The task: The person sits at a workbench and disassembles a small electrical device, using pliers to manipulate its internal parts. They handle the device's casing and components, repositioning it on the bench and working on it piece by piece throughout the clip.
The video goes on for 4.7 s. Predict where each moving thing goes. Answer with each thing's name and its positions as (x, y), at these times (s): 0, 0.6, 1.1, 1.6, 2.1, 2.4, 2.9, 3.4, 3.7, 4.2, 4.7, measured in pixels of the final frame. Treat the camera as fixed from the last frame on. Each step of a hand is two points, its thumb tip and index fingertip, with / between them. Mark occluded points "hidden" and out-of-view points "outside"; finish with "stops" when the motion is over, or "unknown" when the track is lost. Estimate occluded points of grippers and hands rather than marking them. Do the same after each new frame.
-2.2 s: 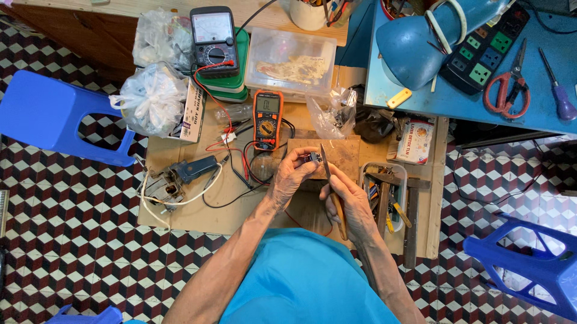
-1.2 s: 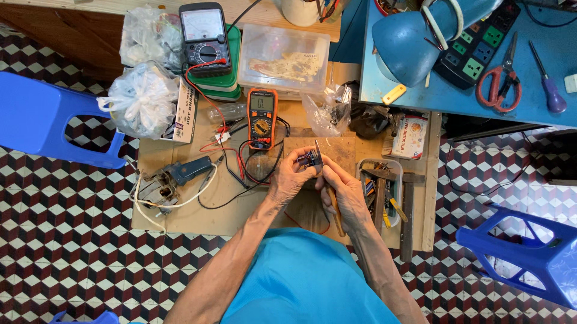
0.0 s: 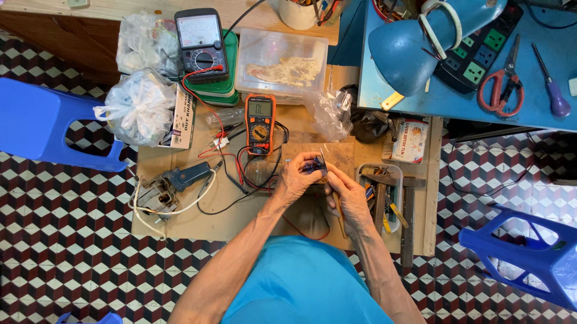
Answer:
orange-handled knife: (334, 195) (331, 187) (331, 185) (340, 190) (402, 190) (398, 195) stops
green-handled pliers: hidden hidden hidden hidden (363, 210) (359, 209) (351, 209) (329, 196) stops
right hand: (332, 176)/(325, 165) (332, 171)/(322, 168) (331, 169)/(323, 165) (344, 173)/(335, 166) (374, 199)/(384, 187) (356, 202)/(369, 195) (351, 201)/(359, 179) (333, 178)/(327, 165) stops

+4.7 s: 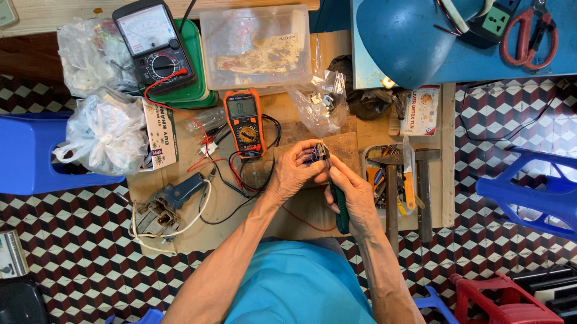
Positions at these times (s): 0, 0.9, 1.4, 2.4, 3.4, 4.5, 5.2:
left hand: (323, 164)/(320, 144) (323, 163)/(319, 144) (323, 157)/(320, 144) (320, 149)/(321, 144) (311, 142)/(321, 145) (312, 142)/(321, 142) (317, 144)/(323, 142)
right hand: (336, 171)/(327, 153) (334, 169)/(327, 153) (338, 168)/(327, 153) (329, 176)/(326, 160) (323, 178)/(323, 155) (328, 176)/(326, 155) (333, 178)/(326, 161)

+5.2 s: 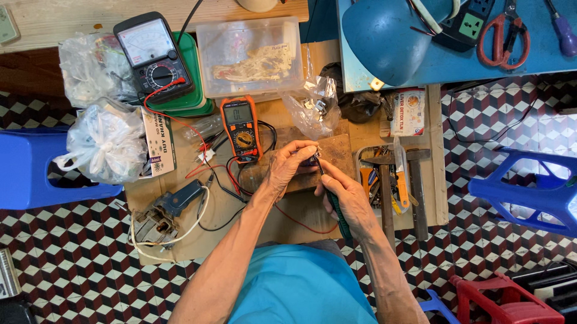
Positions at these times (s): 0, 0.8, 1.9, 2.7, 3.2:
left hand: (311, 147)/(316, 145) (315, 152)/(319, 144) (312, 149)/(318, 146) (314, 156)/(312, 140) (315, 164)/(313, 145)

